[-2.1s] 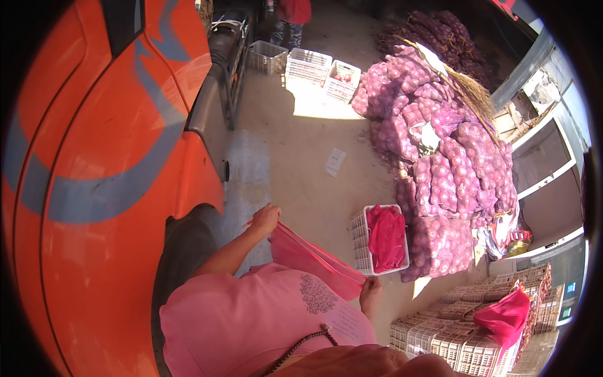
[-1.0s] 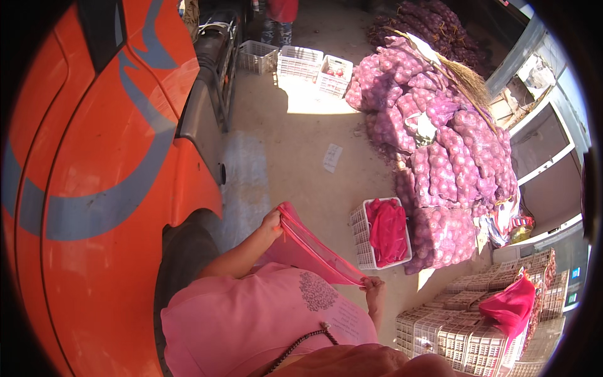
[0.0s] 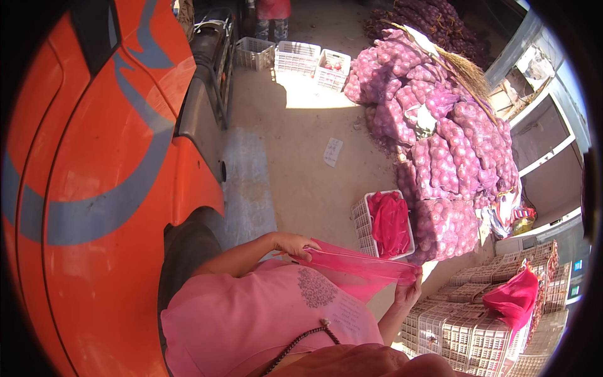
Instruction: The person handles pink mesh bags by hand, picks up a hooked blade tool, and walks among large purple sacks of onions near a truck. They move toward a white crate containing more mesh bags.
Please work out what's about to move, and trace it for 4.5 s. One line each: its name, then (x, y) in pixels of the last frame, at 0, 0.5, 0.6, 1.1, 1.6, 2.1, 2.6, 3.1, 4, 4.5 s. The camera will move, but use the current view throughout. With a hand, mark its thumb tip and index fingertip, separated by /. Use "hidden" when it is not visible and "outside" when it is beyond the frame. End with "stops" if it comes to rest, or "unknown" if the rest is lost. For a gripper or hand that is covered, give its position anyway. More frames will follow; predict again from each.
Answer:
pink mesh bag: (358, 270) (329, 254) (322, 251) (339, 246) (346, 245) (342, 253) (322, 246) (348, 271) (382, 287) (365, 264)
left hand: (314, 261)/(317, 254) (284, 206)/(288, 206) (283, 204)/(288, 202) (287, 183)/(302, 192) (312, 192)/(316, 185) (314, 217)/(312, 220) (291, 192)/(293, 190) (308, 244)/(307, 250) (370, 214)/(369, 221) (351, 194)/(354, 190)
right hand: (421, 274)/(421, 266) (377, 278)/(379, 271) (372, 277)/(371, 273) (401, 266)/(396, 265) (404, 279)/(404, 273) (396, 280)/(400, 275) (367, 280)/(371, 274) (403, 276)/(407, 270) (419, 315)/(413, 316) (387, 295)/(388, 294)

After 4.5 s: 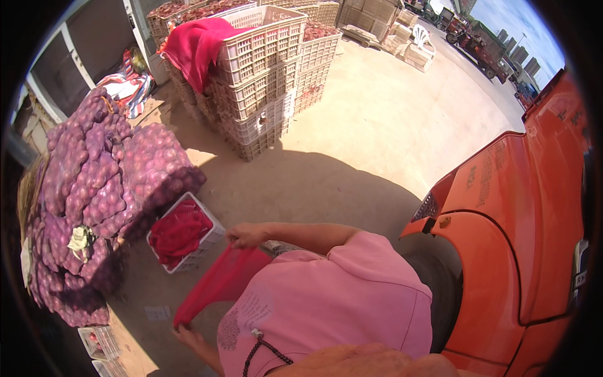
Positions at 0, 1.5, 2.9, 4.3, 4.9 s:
pink mesh bag: (222, 279) (226, 308) (215, 344) outside outside
left hand: (179, 321)/(174, 317) (231, 350)/(233, 346) outside outside outside
right hand: (234, 250)/(233, 246) (206, 250)/(201, 249) (202, 310)/(194, 309) (105, 369)/(105, 369) outside

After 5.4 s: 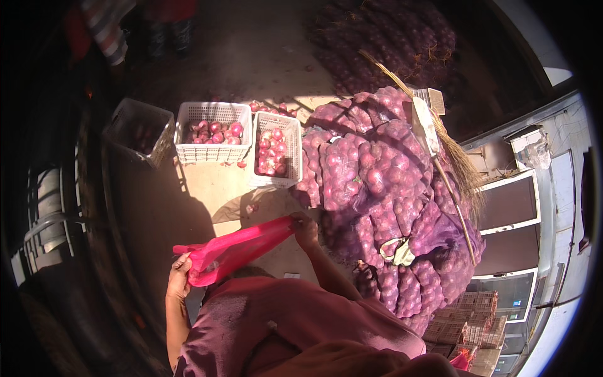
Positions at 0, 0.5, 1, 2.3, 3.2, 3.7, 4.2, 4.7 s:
pink mesh bag: (236, 250) (226, 233) (247, 257) outside outside outside outside outside
left hand: (189, 258)/(194, 253) (172, 214)/(176, 210) (193, 231)/(193, 221) outside outside outside outside outside
right hand: (291, 224)/(291, 216) (280, 236)/(274, 232) (307, 264)/(307, 259) (366, 360)/(362, 357) outside outside outside outside

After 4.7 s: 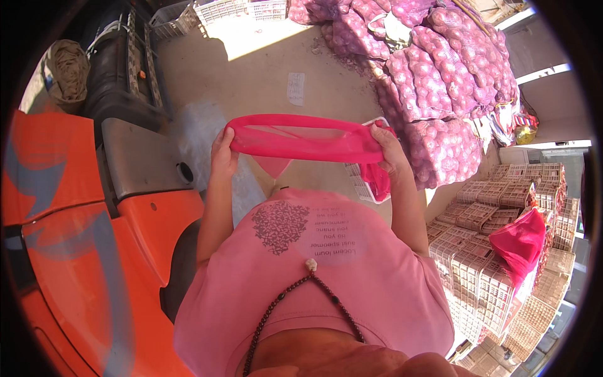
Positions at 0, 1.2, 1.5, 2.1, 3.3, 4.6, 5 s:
pink mesh bag: (303, 140) (341, 162) (308, 158) (294, 159) (257, 144) (322, 155) (304, 161)
left hand: (227, 127)/(234, 128) (268, 152)/(274, 153) (219, 131)/(237, 129) (232, 144)/(230, 137) (204, 125)/(204, 117) (260, 151)/(263, 160) (233, 150)/(246, 166)
right hand: (372, 127)/(363, 131) (412, 140)/(400, 144) (374, 161)/(365, 162) (354, 159)/(352, 157) (301, 167)/(295, 162) (390, 129)/(380, 136) (361, 132)/(355, 133)

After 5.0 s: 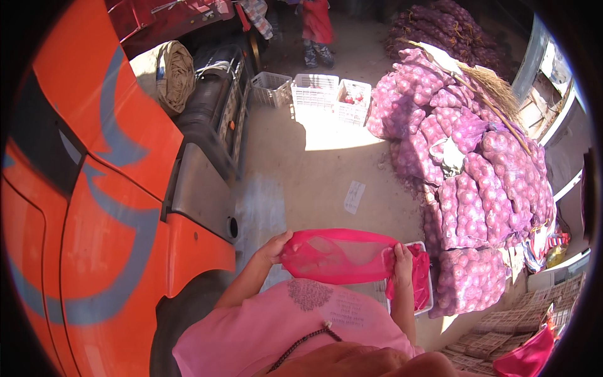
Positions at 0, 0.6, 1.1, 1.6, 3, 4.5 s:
pink mesh bag: (339, 256) (327, 250) (352, 252) (335, 256) (344, 251) (348, 249)
left hand: (287, 225)/(292, 243) (279, 222)/(283, 219) (282, 235)/(298, 234) (280, 224)/(285, 219) (283, 231)/(292, 234) (289, 219)/(293, 216)
right hand: (394, 245)/(389, 246) (383, 259)/(384, 254) (410, 241)/(403, 239) (386, 256)/(377, 263) (408, 245)/(405, 240) (402, 251)/(392, 253)

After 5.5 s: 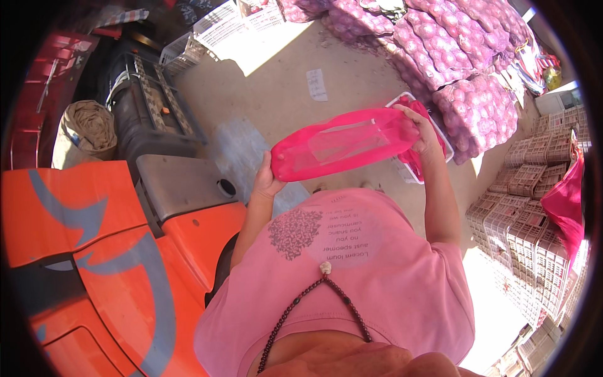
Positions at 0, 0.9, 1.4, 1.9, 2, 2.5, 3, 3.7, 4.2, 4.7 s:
pink mesh bag: (344, 144) (351, 145) (352, 166) (370, 209) (360, 205) (386, 200) (401, 215) (446, 140) (446, 155) (446, 155)
left hand: (271, 146)/(287, 143) (286, 142)/(289, 137) (259, 157)/(276, 154) (299, 200)/(318, 200) (287, 195)/(301, 190) (329, 190)/(332, 184) (340, 179)/(354, 174) (340, 239)/(345, 236) (361, 226)/(364, 224) (399, 214)/(400, 212)
right hand: (405, 111)/(396, 107) (419, 131)/(417, 129) (421, 151)/(415, 150) (437, 189)/(428, 187) (428, 195)/(417, 193) (450, 199)/(452, 191) (450, 244)/(446, 232) (462, 168)/(472, 158) (504, 199)/(506, 193) (569, 232)/(574, 220)

